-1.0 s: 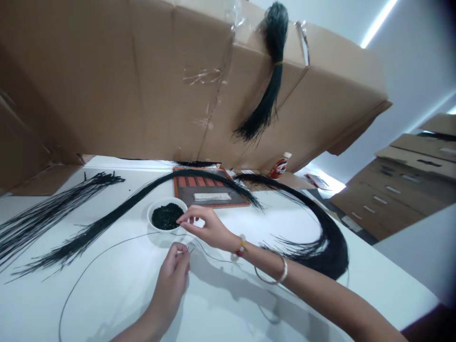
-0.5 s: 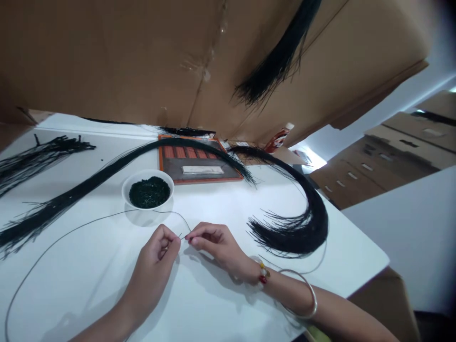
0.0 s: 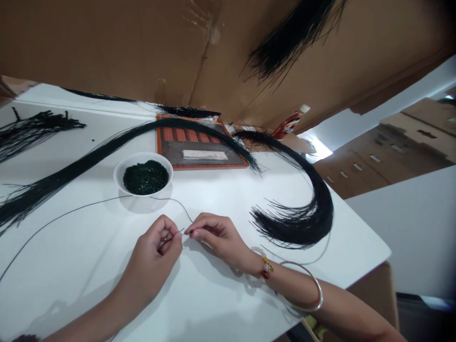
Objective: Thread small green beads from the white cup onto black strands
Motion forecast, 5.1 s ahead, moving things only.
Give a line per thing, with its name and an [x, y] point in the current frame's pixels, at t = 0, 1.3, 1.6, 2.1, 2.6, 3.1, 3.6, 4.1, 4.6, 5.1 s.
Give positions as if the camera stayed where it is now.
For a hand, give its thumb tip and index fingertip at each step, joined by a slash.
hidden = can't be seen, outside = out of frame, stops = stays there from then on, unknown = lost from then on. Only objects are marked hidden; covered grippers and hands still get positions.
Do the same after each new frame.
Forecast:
single thin black strand: [50, 221] [38, 229] [40, 228] [46, 227] [44, 227] [34, 231] [34, 232] [26, 236] [22, 237] [28, 237]
left hand: [183, 234]/[174, 241] [181, 236]/[174, 245] [182, 240]/[174, 250] [183, 239]/[174, 250] [186, 239]/[179, 250] [187, 235]/[183, 241] [187, 234]/[184, 241] [185, 227]/[182, 238] [185, 226]/[180, 237] [185, 225]/[177, 240]
right hand: [189, 232]/[186, 233] [189, 234]/[185, 241] [189, 239]/[183, 245] [189, 234]/[186, 236] [186, 238]/[187, 238] [189, 234]/[188, 238] stops

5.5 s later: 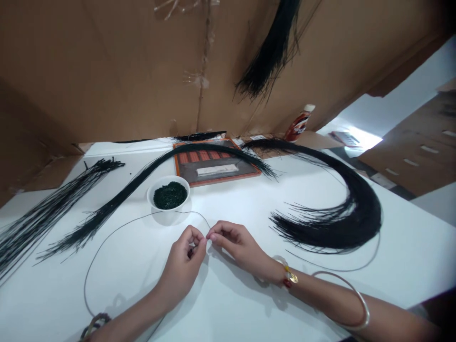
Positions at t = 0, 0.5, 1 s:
right hand: [209, 232]/[207, 237] [187, 190]/[186, 192] [174, 189]/[174, 192]

